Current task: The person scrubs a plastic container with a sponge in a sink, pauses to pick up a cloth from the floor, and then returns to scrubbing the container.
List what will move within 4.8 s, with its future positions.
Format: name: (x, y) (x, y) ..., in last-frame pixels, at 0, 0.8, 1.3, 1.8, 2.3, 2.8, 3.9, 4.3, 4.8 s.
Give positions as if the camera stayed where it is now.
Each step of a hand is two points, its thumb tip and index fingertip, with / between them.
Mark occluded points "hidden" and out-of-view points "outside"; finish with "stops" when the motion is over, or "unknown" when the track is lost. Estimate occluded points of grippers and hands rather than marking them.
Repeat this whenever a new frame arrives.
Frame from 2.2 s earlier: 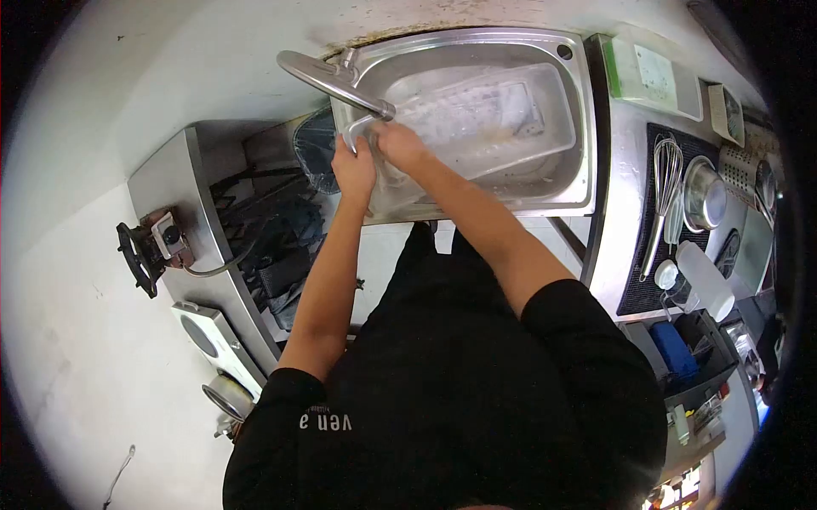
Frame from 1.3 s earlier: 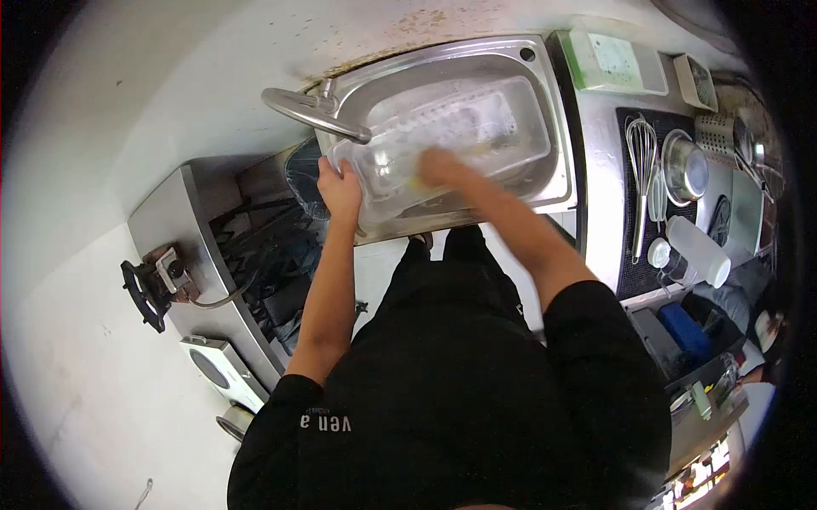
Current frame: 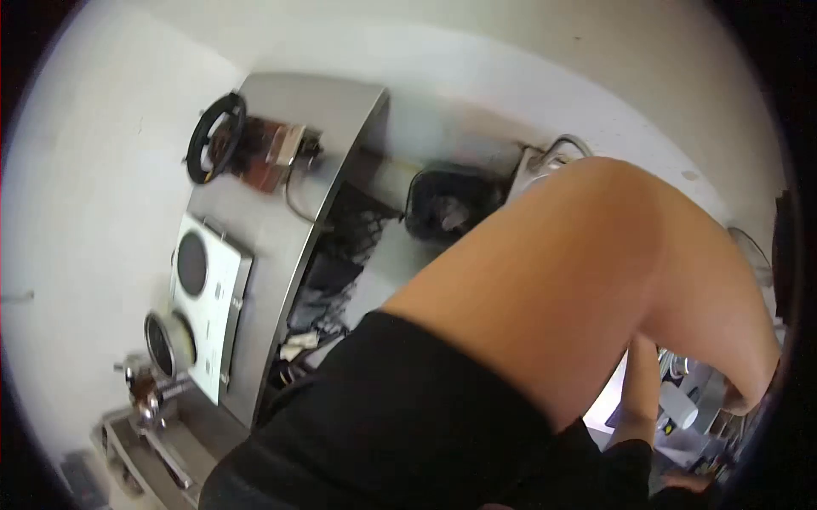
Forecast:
long clear plastic container: hidden (579, 255) (602, 260) (607, 259) (603, 256) (600, 258) (623, 284) (633, 278) (629, 276)
yellow sponge: hidden (590, 250) (575, 214) (562, 224) (558, 226) (545, 258) (635, 270) (693, 264) (663, 278)
left hand: (722, 369)/(728, 354) (586, 272)/(569, 220) (593, 229)/(576, 198) (581, 219)/(567, 194) (569, 214)/(569, 197) (566, 213)/(567, 200) (616, 271)/(612, 257) (625, 251)/(614, 246) (629, 233)/(612, 237)
right hand: (612, 275)/(618, 269) (603, 238)/(591, 235) (586, 228)/(574, 216) (564, 214)/(550, 213) (557, 221)/(541, 223) (554, 266)/(555, 265) (637, 278)/(639, 263) (698, 257)/(701, 262) (672, 289)/(668, 281)

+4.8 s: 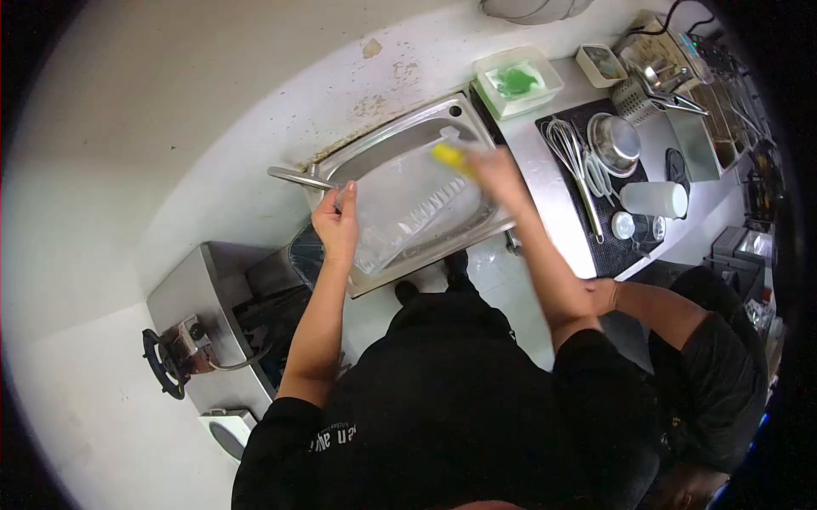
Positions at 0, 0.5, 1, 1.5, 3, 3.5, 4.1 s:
long clear plastic container: (406, 204) (406, 208) (407, 206) (420, 207) (402, 207) (444, 205) (388, 218)
yellow sponge: (449, 156) (434, 173) (398, 177) (388, 201) (458, 180) (487, 136) (403, 145)
left hand: (354, 184)/(350, 203) (345, 200)/(337, 220) (334, 197)/(334, 212) (358, 192)/(352, 209) (388, 200)/(368, 200) (461, 156)/(432, 162) (360, 191)/(365, 195)
right hand: (466, 154)/(465, 146) (424, 182)/(429, 182) (406, 186)/(408, 185) (393, 209)/(397, 196) (463, 169)/(463, 175) (497, 145)/(500, 149) (397, 189)/(399, 169)

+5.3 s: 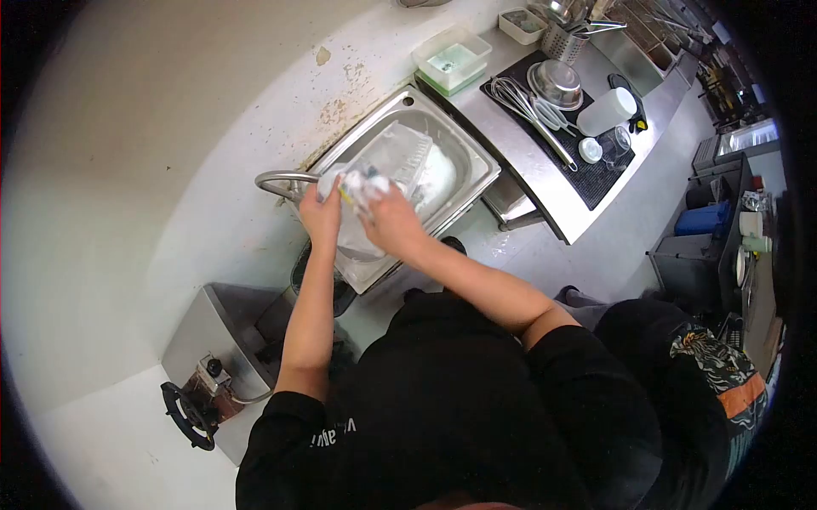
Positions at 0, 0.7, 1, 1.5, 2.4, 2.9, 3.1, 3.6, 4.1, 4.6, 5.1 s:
long clear plastic container: (377, 178) (377, 190) (376, 194) (369, 199) (382, 210) (382, 183) (372, 189) (371, 184) (373, 190) stops
yellow sponge: (359, 189) (414, 142) (436, 132) (447, 79) (408, 160) (367, 184) (404, 140) (385, 139) (404, 132) (420, 137) (418, 140)
left hand: (340, 180)/(335, 185) (325, 211)/(324, 208) (322, 208)/(322, 205) (305, 205)/(303, 201) (340, 203)/(327, 188) (317, 207)/(316, 212) (313, 209)/(306, 212) (311, 206)/(314, 210) (314, 208)/(316, 212) (308, 216)/(305, 219) (309, 209)/(306, 215)
right hand: (363, 202)/(371, 188) (414, 155)/(414, 154) (434, 124)/(433, 125) (420, 79)/(428, 80) (411, 153)/(415, 153) (383, 200)/(382, 195) (399, 167)/(399, 165) (383, 160)/(383, 154) (400, 156)/(399, 152) (408, 165)/(410, 160) (411, 169)/(410, 166)

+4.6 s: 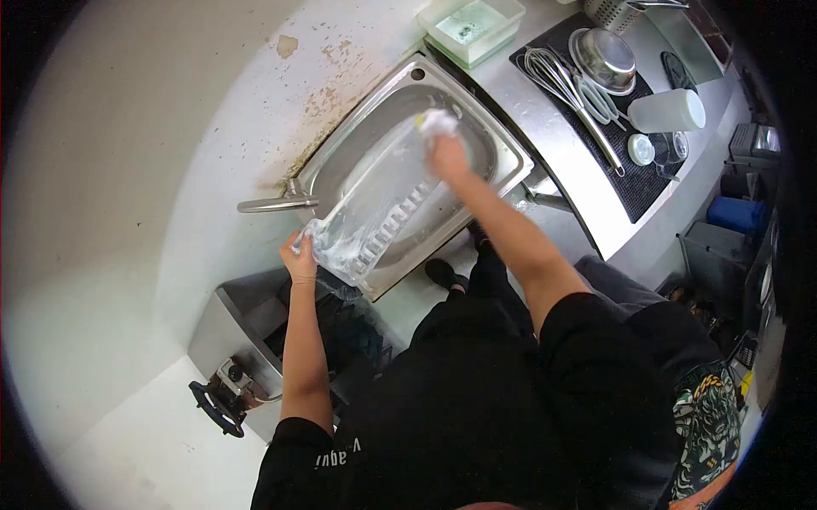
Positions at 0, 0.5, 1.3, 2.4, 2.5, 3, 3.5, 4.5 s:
long clear plastic container: (380, 204) (381, 201) (393, 181) (382, 187) (390, 198) (391, 206) (383, 220) (383, 214)
yellow sponge: (434, 124) (432, 128) (458, 134) (367, 172) (382, 170) (377, 172) (432, 146) (414, 138)
left hand: (307, 232)/(304, 232) (305, 228)/(303, 230) (391, 160)/(369, 170) (317, 164)/(337, 174) (321, 171)/(338, 181) (320, 186)/(341, 193) (348, 225)/(363, 217) (316, 266)/(334, 247)
right hand: (421, 160)/(423, 153) (424, 166)/(423, 160) (461, 120)/(460, 131) (366, 210)/(371, 187) (377, 207)/(381, 187) (379, 207)/(381, 191) (442, 152)/(431, 146) (404, 169)/(406, 158)

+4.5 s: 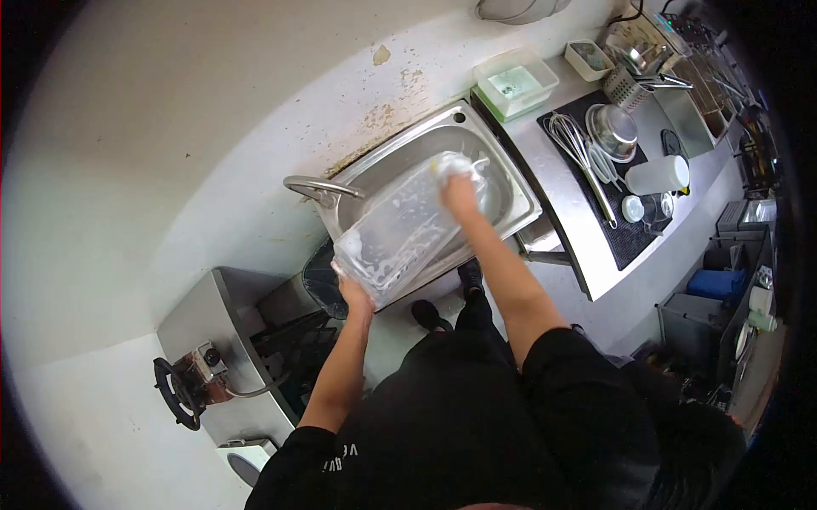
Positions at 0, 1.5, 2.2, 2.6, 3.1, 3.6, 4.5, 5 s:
long clear plastic container: (406, 229) (399, 223) (404, 216) (396, 218) (408, 210) (403, 208) (400, 212) (399, 214)
yellow sponge: (449, 168) (466, 171) (386, 230) (457, 159) (337, 229) (326, 228) (341, 242) (352, 259)
left hand: (333, 263)/(352, 251) (330, 254)/(343, 249) (333, 251)/(343, 243) (329, 252)/(343, 244) (329, 250)/(341, 252) (327, 248)/(338, 253) stops
right hand: (436, 193)/(438, 184) (456, 185)/(464, 186) (406, 238)/(404, 220) (456, 172)/(459, 167) (363, 257)/(351, 243) (349, 252)/(344, 243) (354, 261)/(340, 247) (365, 271)/(350, 258)

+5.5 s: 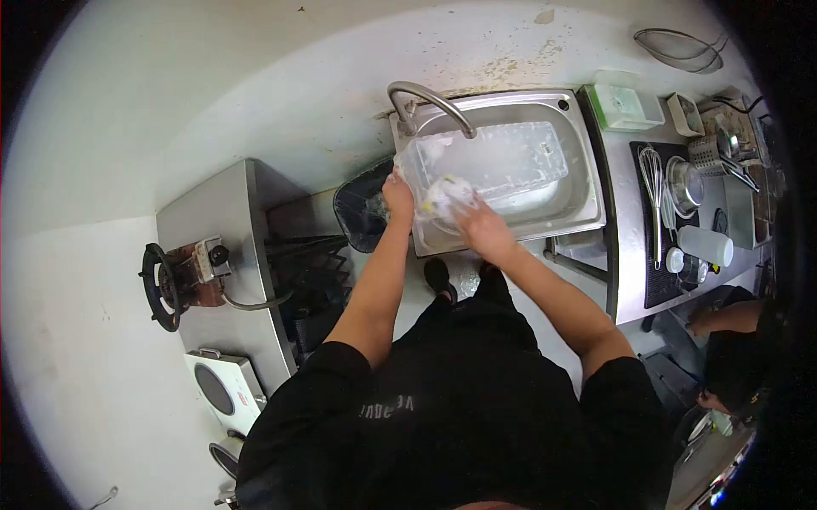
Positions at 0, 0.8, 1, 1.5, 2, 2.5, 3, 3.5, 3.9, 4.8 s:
yellow sponge: (447, 196) (444, 186) (463, 197) (509, 132) (540, 121) (551, 135) (552, 134) (553, 134) (506, 192) (424, 161)
right hand: (462, 219)/(448, 195) (461, 216)/(454, 190) (471, 224)/(460, 202) (507, 155)/(503, 142) (531, 136)/(530, 128) (555, 147)/(557, 142) (558, 148)/(558, 141) (561, 149)/(561, 142) (507, 221)/(508, 197) (434, 188)/(430, 176)

